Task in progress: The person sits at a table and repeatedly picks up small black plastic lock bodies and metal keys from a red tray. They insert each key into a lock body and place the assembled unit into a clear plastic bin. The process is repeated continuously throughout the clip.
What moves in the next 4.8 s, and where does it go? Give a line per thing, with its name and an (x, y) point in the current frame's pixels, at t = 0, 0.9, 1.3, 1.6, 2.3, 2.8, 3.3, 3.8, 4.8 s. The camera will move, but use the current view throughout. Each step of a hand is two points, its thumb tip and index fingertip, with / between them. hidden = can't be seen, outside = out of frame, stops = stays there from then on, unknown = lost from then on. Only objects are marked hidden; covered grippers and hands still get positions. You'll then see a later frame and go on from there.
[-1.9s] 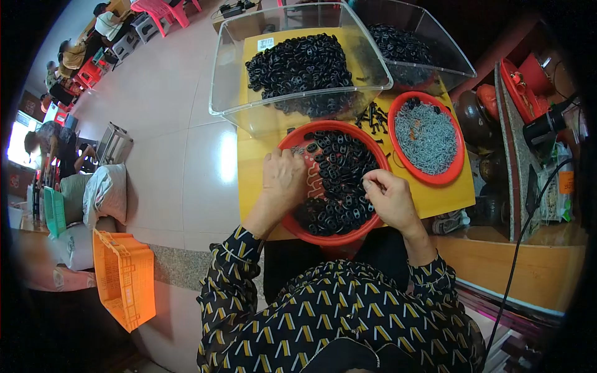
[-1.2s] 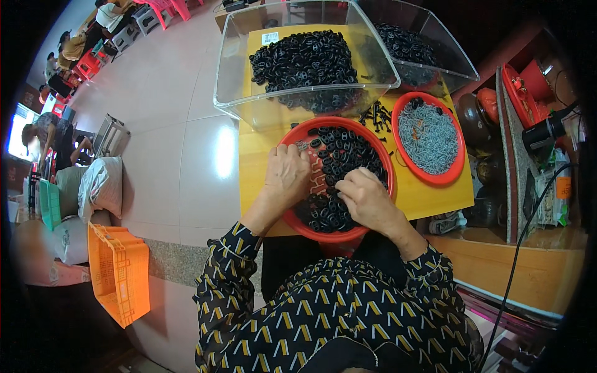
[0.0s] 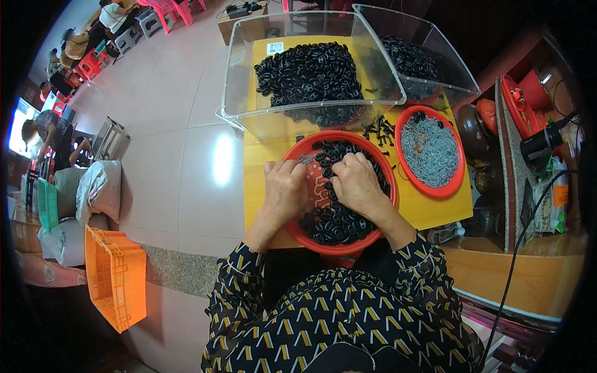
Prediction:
black oval plastic lock body: hidden (324, 174) (324, 174) hidden hidden hidden hidden hidden (338, 212)
left hand: (303, 178)/(304, 175) (293, 181)/(297, 176) (294, 188)/(294, 187) (298, 190)/(299, 189) (305, 197)/(304, 194) (305, 198)/(304, 196) (304, 196)/(303, 193) (292, 187)/(294, 191) (333, 218)/(335, 220)
right hand: (337, 179)/(339, 174) (338, 177)/(336, 171) (337, 174)/(333, 168) (337, 176)/(337, 171) (309, 195)/(308, 198) (309, 191)/(305, 196) (310, 189)/(309, 196) (309, 187)/(310, 188) (346, 211)/(340, 208)

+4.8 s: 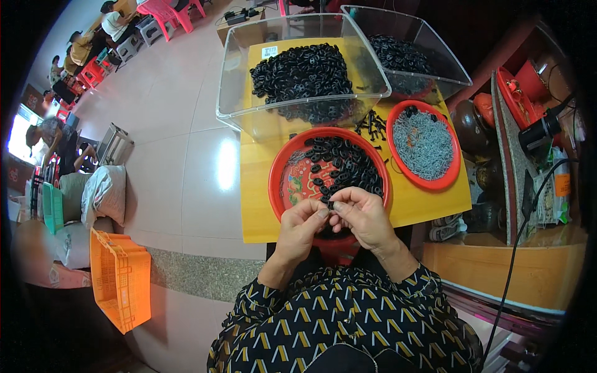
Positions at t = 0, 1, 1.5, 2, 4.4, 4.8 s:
black oval plastic lock body: (330, 205) (337, 217) (339, 218) (342, 214) (330, 216) (332, 222)
left hand: (324, 210)/(327, 212) (331, 217)/(333, 220) (333, 219)/(333, 222) (337, 215)/(337, 218) (328, 222)/(330, 209) (329, 225)/(334, 212)
right hand: (338, 203)/(332, 200) (342, 218)/(341, 213) (343, 219)/(342, 217) (346, 214)/(345, 212) (337, 217)/(336, 212) (338, 221)/(336, 215)

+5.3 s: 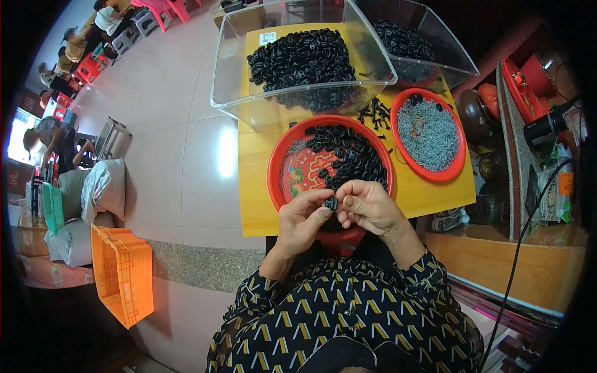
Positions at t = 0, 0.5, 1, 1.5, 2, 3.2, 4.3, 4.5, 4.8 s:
left hand: (328, 210)/(329, 193) (325, 220)/(323, 199) (304, 214)/(301, 201) (304, 213)/(302, 201) (306, 212)/(304, 201) (307, 208)/(305, 197) (337, 153)/(346, 147) stops
right hand: (346, 198)/(340, 198) (346, 206)/(348, 211) (379, 124)/(377, 126) (344, 152)/(348, 144) (339, 155)/(340, 150) (404, 102)/(404, 100) (378, 181)/(384, 177) (376, 187)/(383, 184) (370, 193)/(377, 191)

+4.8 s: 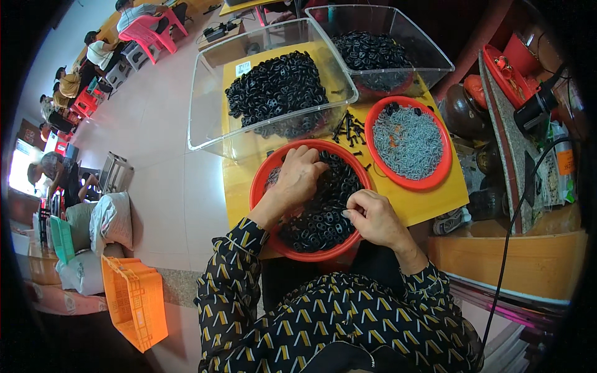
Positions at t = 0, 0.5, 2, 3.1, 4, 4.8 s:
small metal key: (341, 214) (342, 216) (347, 216) (320, 223) (312, 229) (313, 229)
left hand: (317, 175)/(325, 169) (324, 174)/(323, 170) (322, 177)/(322, 173) (301, 226)/(304, 222) (301, 232)/(302, 227) (308, 232)/(310, 227)
right hand: (349, 212)/(355, 209) (347, 215)/(354, 213) (353, 218)/(360, 215) (323, 220)/(323, 223) (316, 229)/(313, 222) (316, 230)/(316, 225)

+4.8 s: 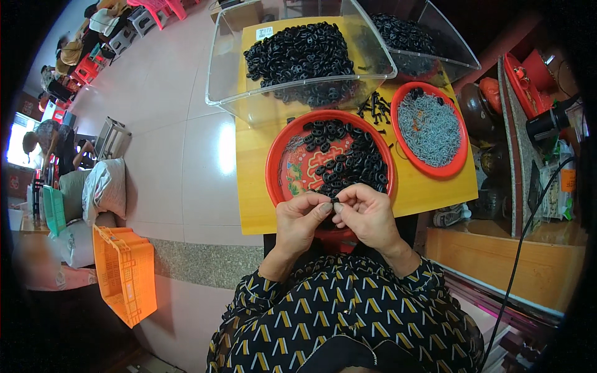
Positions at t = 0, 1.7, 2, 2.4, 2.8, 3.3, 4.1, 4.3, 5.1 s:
black oval plastic lock body: hidden hidden hidden hidden (328, 192) (319, 194) (324, 202) (327, 202) (331, 210)
small metal key: (334, 204) (354, 194) (350, 197) (351, 186) (338, 192) (336, 193) (336, 203) hidden hidden
small black plastic insert: (334, 200) (355, 191) (351, 193) (350, 184) (337, 194) (337, 191) hidden hidden hidden
left hand: (328, 207)/(330, 202) (335, 151)/(326, 147) (324, 154)/(322, 149) (325, 181)/(330, 168) (325, 196)/(325, 184) (317, 200)/(316, 188) (323, 210)/(323, 192) (326, 211)/(327, 193) (329, 215)/(332, 200)
right hand: (337, 205)/(337, 201) (360, 196)/(357, 194) (356, 196)/(353, 194) (355, 186)/(352, 182) (344, 191)/(339, 186) (342, 193)/(339, 191) (337, 202)/(338, 200) (335, 204)/(336, 202) (339, 207)/(337, 204)

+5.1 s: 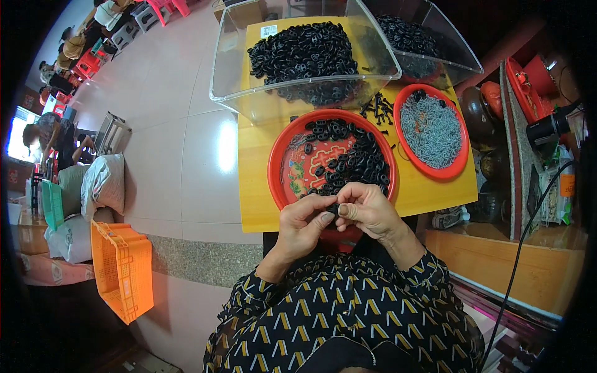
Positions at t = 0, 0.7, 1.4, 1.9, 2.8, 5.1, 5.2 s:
black oval plastic lock body: (333, 209) (329, 196) hidden hidden hidden hidden hidden
left hand: (331, 214)/(334, 199) (327, 205)/(328, 186) (314, 211)/(311, 196) (278, 189)/(277, 187) (295, 183)/(288, 175) (325, 207)/(328, 211) (326, 208)/(329, 212)
right hand: (341, 205)/(339, 203) (347, 195)/(341, 197) (400, 79)/(396, 85) (360, 151)/(357, 148) (356, 170)/(361, 169) (336, 213)/(340, 208) (336, 213)/(340, 209)

